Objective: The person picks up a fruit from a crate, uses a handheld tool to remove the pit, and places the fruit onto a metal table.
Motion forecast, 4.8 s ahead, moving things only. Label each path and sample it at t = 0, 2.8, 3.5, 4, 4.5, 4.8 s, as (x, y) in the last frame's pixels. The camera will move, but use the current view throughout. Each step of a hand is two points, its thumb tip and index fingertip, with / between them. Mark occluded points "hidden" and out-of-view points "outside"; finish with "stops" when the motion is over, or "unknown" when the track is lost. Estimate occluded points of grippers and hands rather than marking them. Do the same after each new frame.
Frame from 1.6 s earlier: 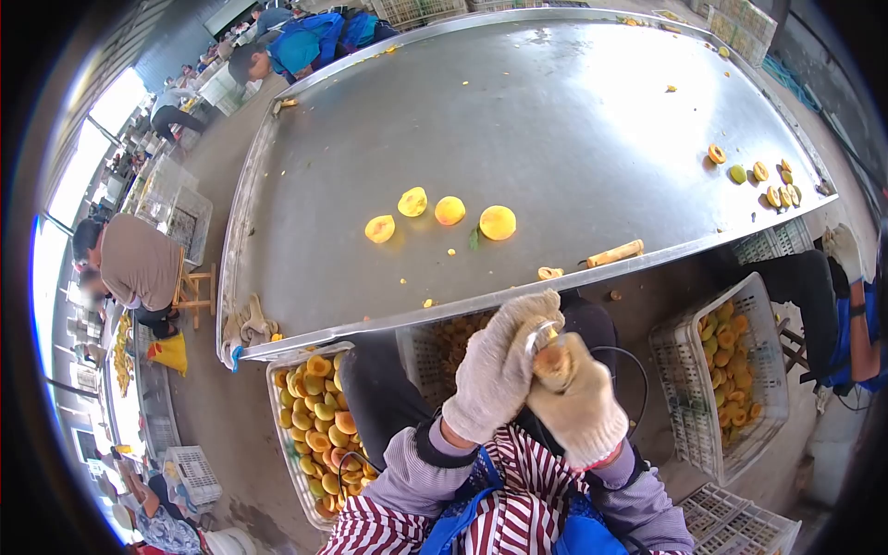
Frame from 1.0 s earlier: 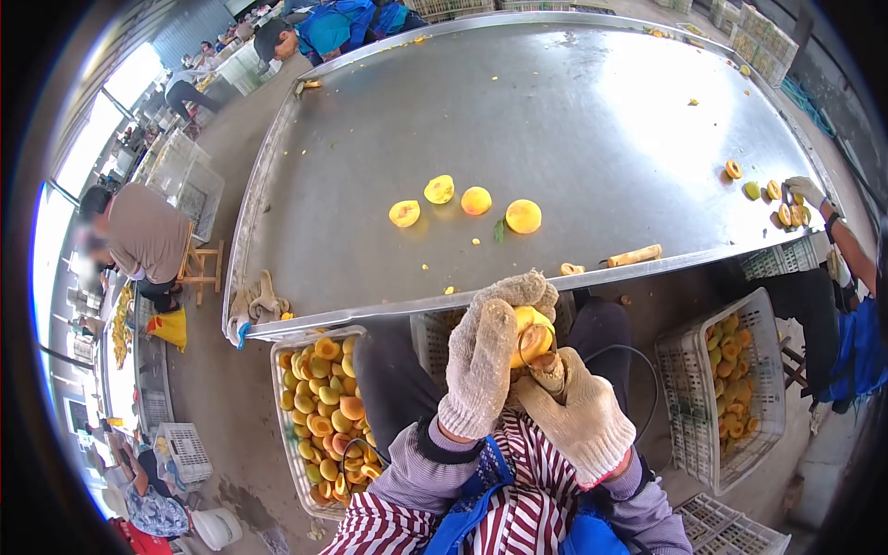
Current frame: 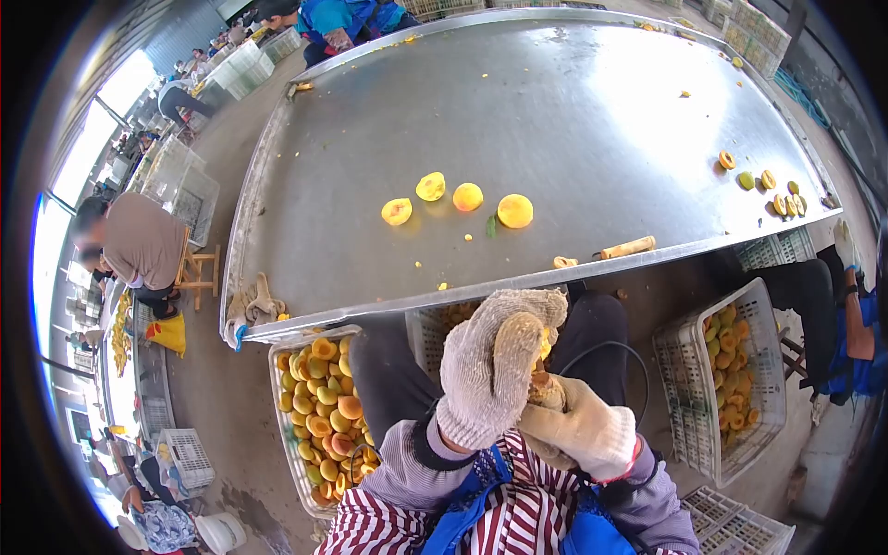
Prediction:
wooden-handled loop pitting tool: (541, 382) hidden hidden (439, 401) (420, 414) (428, 409)
yellow peach half: (397, 211) hidden hidden (430, 384) (389, 387) (402, 388)

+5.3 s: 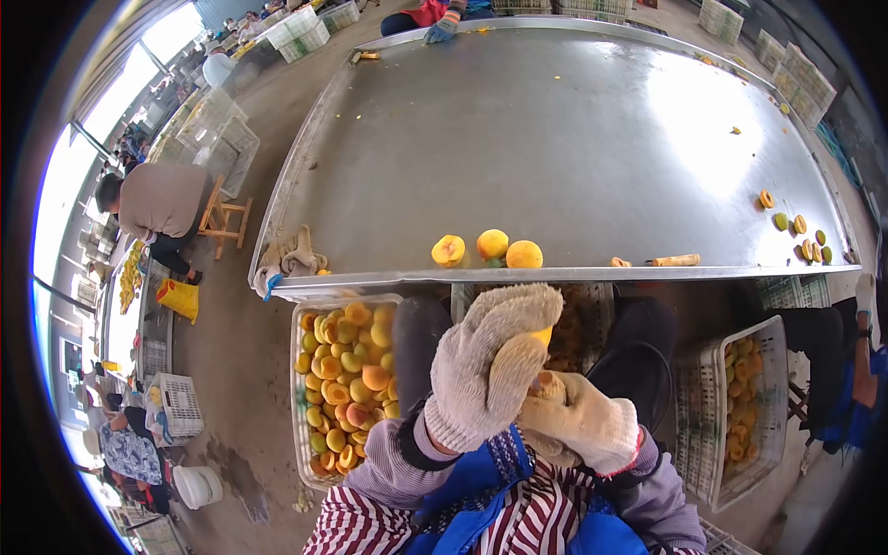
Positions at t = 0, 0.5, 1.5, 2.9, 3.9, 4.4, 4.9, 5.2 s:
wooden-handled loop pitting tool: (545, 383) hidden hidden (518, 353) (540, 347) (561, 358) (574, 399) (572, 379)
yellow peach half: (448, 251) (448, 251) (448, 251) (460, 244) (522, 318) (544, 324) (564, 343) (575, 355)
left hand: (537, 347)/(541, 307) (582, 366)/(599, 335) (539, 355)/(554, 336) (462, 251)/(446, 234) (492, 276)/(544, 291) (536, 300)/(563, 284) (590, 346)/(594, 329) (564, 308)/(604, 327)
right hand: (516, 412)/(513, 416) (559, 408)/(557, 441) (541, 395)/(526, 430) (506, 368)/(524, 372) (514, 368)/(531, 356) (533, 379)/(525, 384) (550, 418)/(551, 436) (571, 403)/(560, 423)

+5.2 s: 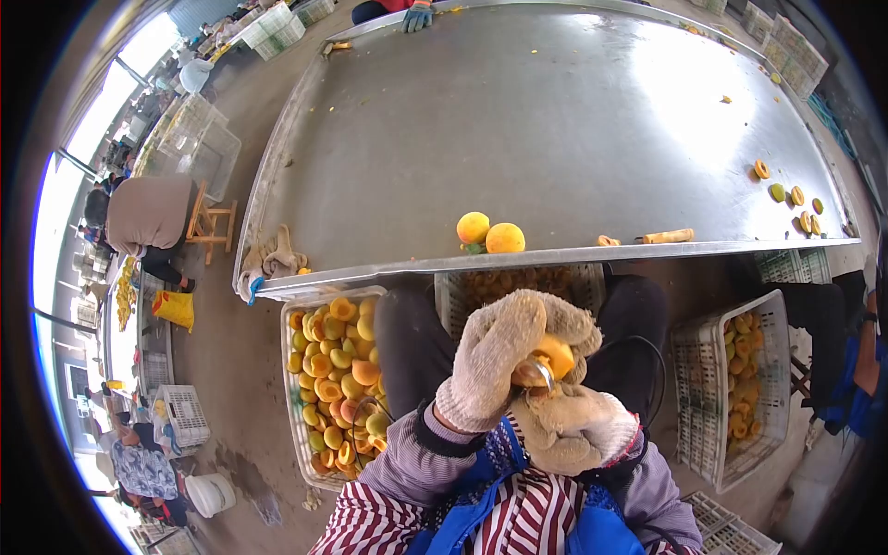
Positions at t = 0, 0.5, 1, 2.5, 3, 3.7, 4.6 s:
wooden-handled loop pitting tool: (545, 382) (539, 366) (532, 331) (534, 345) (535, 358) (514, 361) hidden
yellow peach half: (544, 359) (488, 309) hidden hidden hidden hidden hidden
orange-yellow peach half: (473, 228) (473, 228) (479, 229) (534, 311) (548, 329) hidden hidden
left hand: (525, 309)/(579, 325) (470, 258)/(506, 272) (476, 228)/(483, 207) (520, 271)/(532, 266) (555, 295)/(549, 279) (399, 283)/(397, 263) (462, 225)/(487, 208)
right hand: (544, 409)/(535, 429) (533, 385)/(529, 407) (513, 352)/(525, 352) (498, 366)/(505, 379) (521, 382)/(526, 406) (501, 392)/(515, 406) (507, 330)/(513, 347)

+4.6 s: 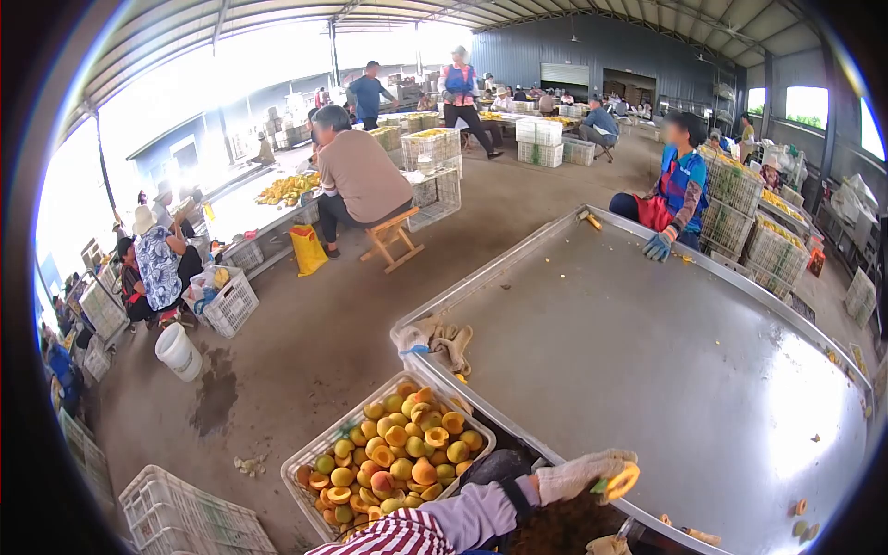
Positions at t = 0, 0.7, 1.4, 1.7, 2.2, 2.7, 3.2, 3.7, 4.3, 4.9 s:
wooden-handled loop pitting tool: hidden (600, 534) outside outside outside outside outside outside outside (598, 535)
large orange-yellow peach half: (620, 483) (602, 498) (613, 527) (618, 540) outside outside (584, 512) (471, 474) hidden hidden
small green leaf: (599, 486) (574, 523) (597, 554) hidden hidden hidden (583, 551) (563, 529) hidden hidden
left hand: (620, 465)/(634, 461) (599, 471)/(626, 471) (631, 521)/(638, 511) (639, 522)/(631, 517) outside outside (570, 469)/(614, 484) (476, 464)/(485, 451) outside/(571, 546) (490, 526)/(500, 510)
right hand: (600, 537)/(593, 548) (572, 542)/(583, 542) outside outside outside outside outside outside outside (576, 548)/(581, 546)

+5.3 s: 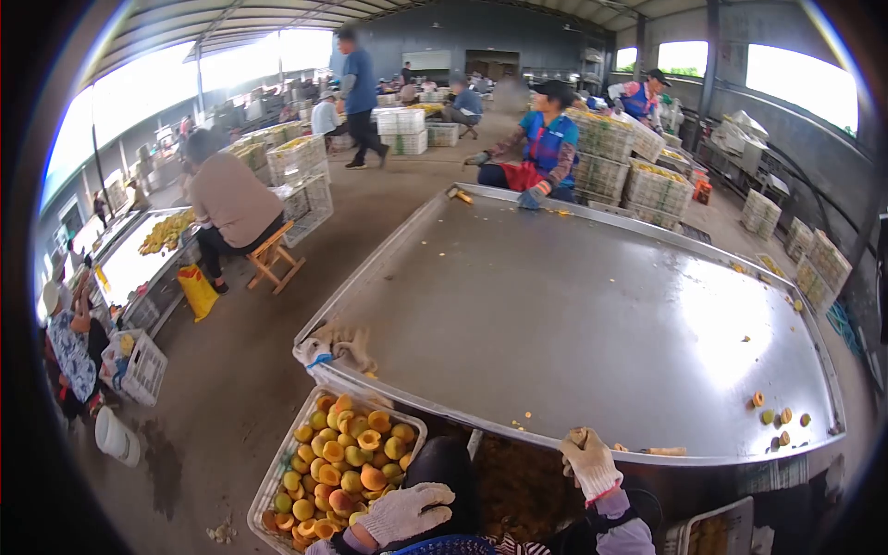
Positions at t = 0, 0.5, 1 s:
wooden-handled loop pitting tool: (574, 438) (593, 422) (600, 413)
left hand: (448, 515)/(450, 498) (464, 511)/(464, 497) (335, 525)/(328, 518)
right hand: (565, 443)/(569, 443) (583, 420)/(587, 424) (585, 417)/(589, 421)

